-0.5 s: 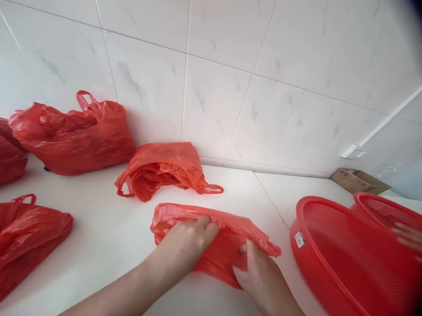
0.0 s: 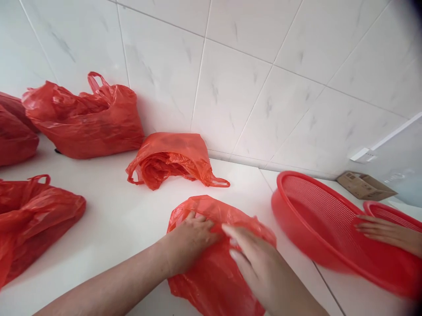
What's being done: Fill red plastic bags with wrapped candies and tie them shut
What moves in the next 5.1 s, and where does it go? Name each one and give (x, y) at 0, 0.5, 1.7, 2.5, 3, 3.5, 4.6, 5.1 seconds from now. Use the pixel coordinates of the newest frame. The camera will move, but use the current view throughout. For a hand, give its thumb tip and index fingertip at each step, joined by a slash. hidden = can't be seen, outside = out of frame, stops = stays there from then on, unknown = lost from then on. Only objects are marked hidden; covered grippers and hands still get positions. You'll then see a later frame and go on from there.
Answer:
red plastic bag: (214, 259) (220, 235) (226, 230) hidden hidden (228, 235) hidden hidden
handful of wrapped candies: hidden hidden hidden hidden hidden (371, 244) (224, 224) (224, 224)
left hand: (195, 249)/(219, 242) (201, 228)/(209, 239) (197, 221)/(197, 207) unknown
right hand: (240, 250)/(226, 224) (244, 211)/(245, 199) (398, 311)/(379, 274) unknown

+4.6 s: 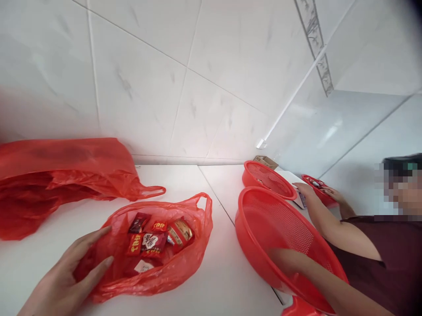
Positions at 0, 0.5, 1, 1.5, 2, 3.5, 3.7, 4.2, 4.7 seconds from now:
red plastic bag: hidden hidden (154, 252) (152, 229) (165, 215) (127, 259) (133, 255) (128, 260) (132, 263)

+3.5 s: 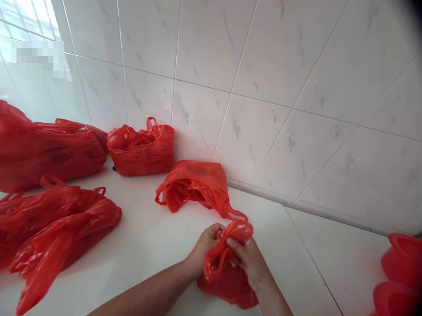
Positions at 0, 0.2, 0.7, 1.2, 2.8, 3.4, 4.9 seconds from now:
red plastic bag: (228, 270) (229, 270) (226, 271) (226, 277) (200, 267) (93, 195) (109, 189)
left hand: (236, 241)/(232, 235) (238, 253)/(233, 221) (226, 230)/(229, 238) (236, 241)/(235, 246) (200, 261)/(200, 255) (105, 202)/(115, 194) (202, 209)/(209, 201)
right hand: (227, 236)/(225, 244) (231, 227)/(227, 233) (235, 240)/(226, 233) (235, 243)/(228, 233) unknown

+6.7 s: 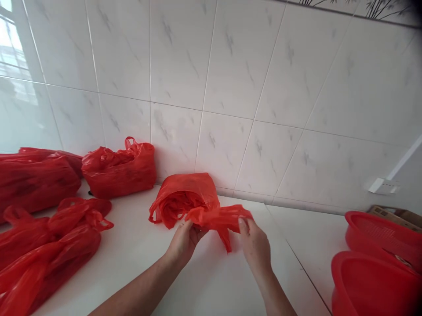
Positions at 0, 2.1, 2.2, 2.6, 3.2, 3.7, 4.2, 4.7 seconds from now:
red plastic bag: (221, 219) (220, 255) (217, 265) (218, 272) (224, 269) (213, 274) (208, 290) (207, 288)
left hand: (198, 215)/(203, 213) (194, 280)/(202, 295) unknown
right hand: (243, 220)/(237, 224) (233, 245)/(230, 227) (231, 240)/(235, 231) (229, 248)/(230, 245) (234, 263)/(224, 250) (231, 240)/(226, 246) (213, 256)/(210, 252) (204, 270)/(202, 254)

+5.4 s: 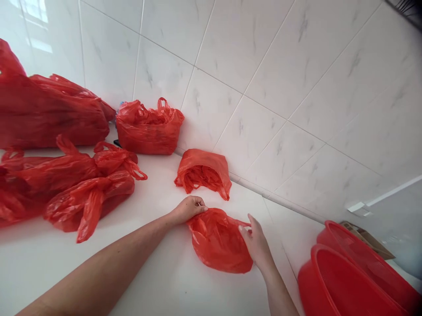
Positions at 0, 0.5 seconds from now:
right hand: (243, 226)/(247, 217) (246, 222)/(241, 228)

